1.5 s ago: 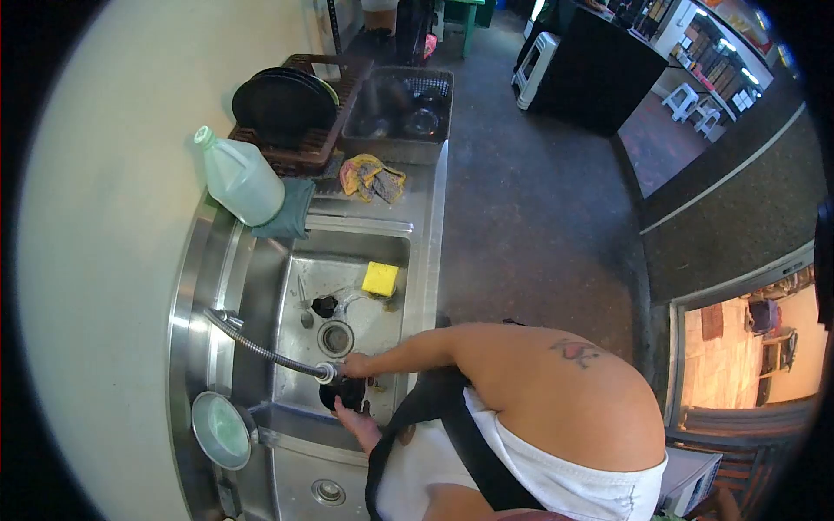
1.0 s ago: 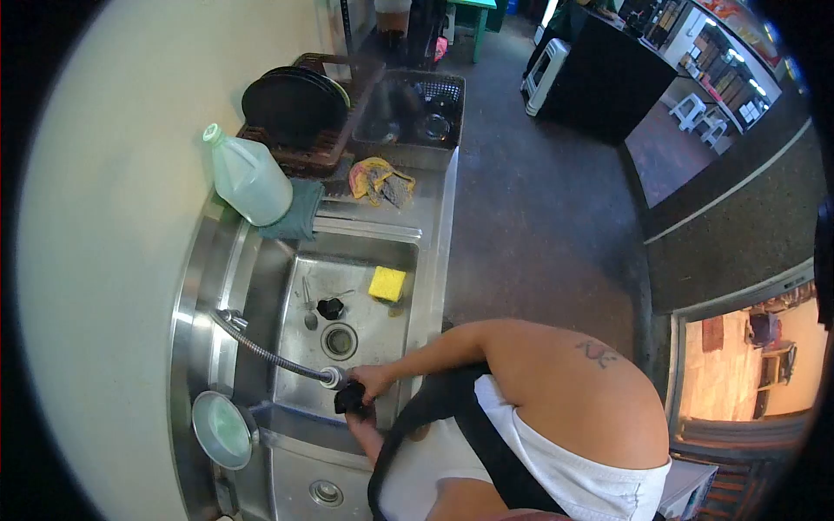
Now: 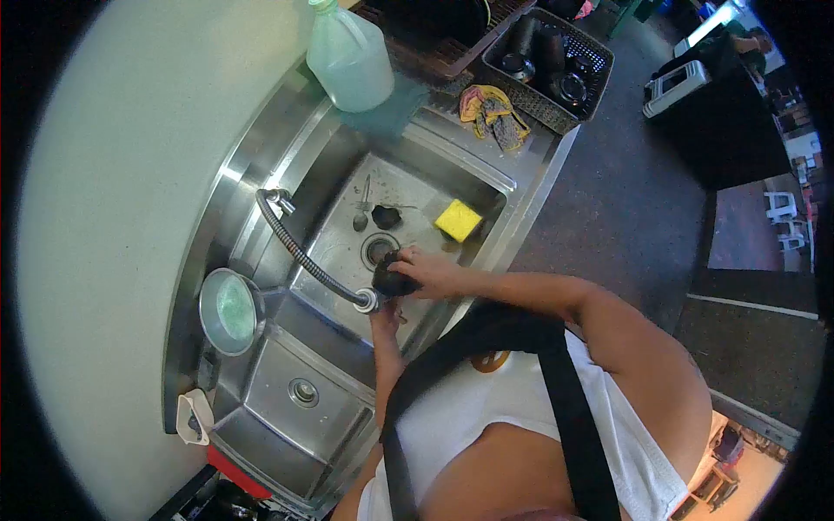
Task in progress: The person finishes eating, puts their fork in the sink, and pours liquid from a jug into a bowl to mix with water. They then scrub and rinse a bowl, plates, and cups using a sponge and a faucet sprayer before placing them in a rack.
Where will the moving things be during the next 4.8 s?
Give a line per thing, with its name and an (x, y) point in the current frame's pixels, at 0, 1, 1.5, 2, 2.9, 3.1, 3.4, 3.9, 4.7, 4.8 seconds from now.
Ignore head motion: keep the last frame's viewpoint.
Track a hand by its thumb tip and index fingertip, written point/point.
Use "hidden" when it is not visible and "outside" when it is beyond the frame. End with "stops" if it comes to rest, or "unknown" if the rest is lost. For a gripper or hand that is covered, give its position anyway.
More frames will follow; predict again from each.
black cup: (394, 275) (588, 52) (567, 55) hidden hidden hidden hidden hidden hidden hidden
small black cup: (386, 216) (388, 246) (386, 280) (394, 291) (389, 281) (381, 290) (374, 283) hidden hidden hidden
yellow sponge: (457, 220) (457, 220) (457, 220) (458, 233) hidden hidden hidden (383, 266) hidden hidden
left hand: (384, 287)/(390, 280) (402, 245)/(401, 240) (378, 272)/(379, 270) (392, 294)/(395, 294) (390, 289)/(390, 285) (381, 295)/(380, 290) (370, 286)/(371, 285) (377, 272)/(374, 267) (360, 284)/(371, 274) (369, 280)/(377, 271)
right hand: (413, 291)/(392, 263) (582, 55)/(591, 36) (560, 48)/(565, 43) (471, 239)/(434, 217) (364, 289)/(361, 276) (358, 287)/(355, 277) (357, 289)/(353, 283) (363, 270)/(356, 278) (383, 294)/(382, 288) (384, 291)/(375, 286)

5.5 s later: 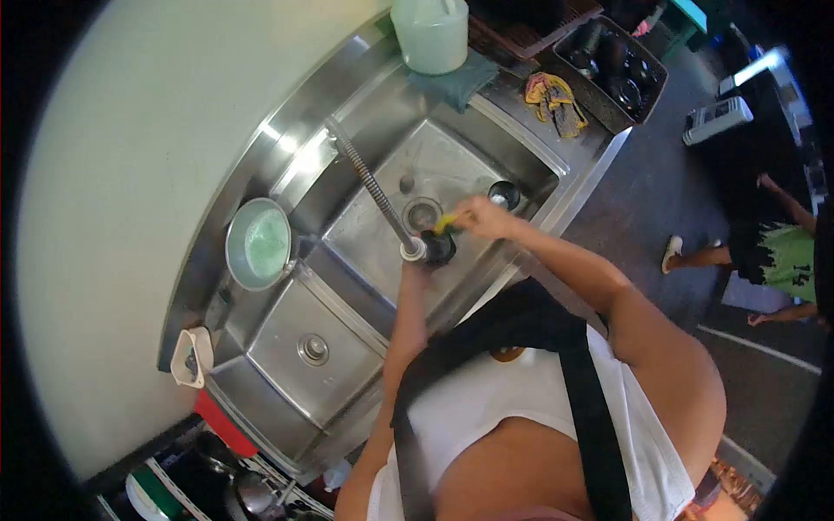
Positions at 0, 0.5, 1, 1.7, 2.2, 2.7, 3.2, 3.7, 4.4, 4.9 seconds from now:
small black cup: (437, 247) (428, 249) (423, 256) (408, 265) (423, 257) (438, 226) (632, 43) (631, 71) hidden hidden
yellow sponge: (446, 223) (507, 196) stops
metal spoon and fork: (409, 176) (409, 176) (409, 176) (409, 176) (409, 176) (409, 176) (412, 165) (411, 168) (451, 234) (439, 263)
left hand: (421, 229)/(435, 223) (411, 241)/(415, 231) (414, 258)/(412, 244) (396, 260)/(402, 259) (413, 242)/(417, 242) (435, 236)/(443, 237) (432, 164)/(412, 163) (425, 156)/(398, 164) (434, 211)/(433, 210) (403, 221)/(414, 225)
right hand: (461, 221)/(462, 218) (458, 213)/(460, 208) (428, 256)/(417, 241) (396, 253)/(394, 239) (417, 254)/(412, 236) (447, 238)/(436, 204) (626, 40)/(636, 35) (620, 69)/(628, 67) (451, 192)/(430, 179) (474, 212)/(465, 190)

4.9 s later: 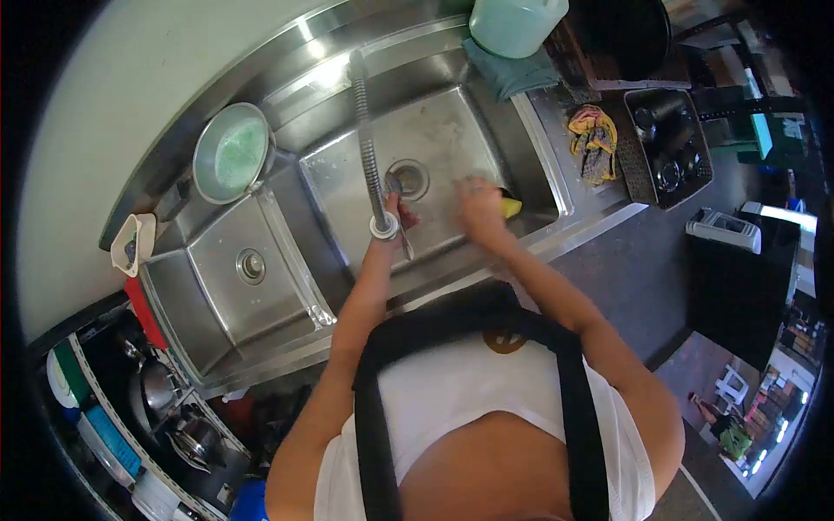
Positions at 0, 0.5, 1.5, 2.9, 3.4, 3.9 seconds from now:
yellow sponge: (507, 206) (423, 200) (412, 213) (413, 225) (420, 231) (426, 236)
metal spoon and fork: (404, 237) (391, 252) (386, 242) (377, 266) (375, 205) (405, 216)
left hand: (387, 186)/(396, 194) (410, 220)/(410, 219) (387, 233)/(390, 221) (391, 237)/(392, 259) (391, 207)/(402, 206) (402, 189)/(409, 199)
right hand: (461, 209)/(463, 184) (425, 212)/(431, 194) (402, 216)/(403, 204) (396, 230)/(399, 227) (382, 217)/(384, 201) (412, 237)/(423, 245)

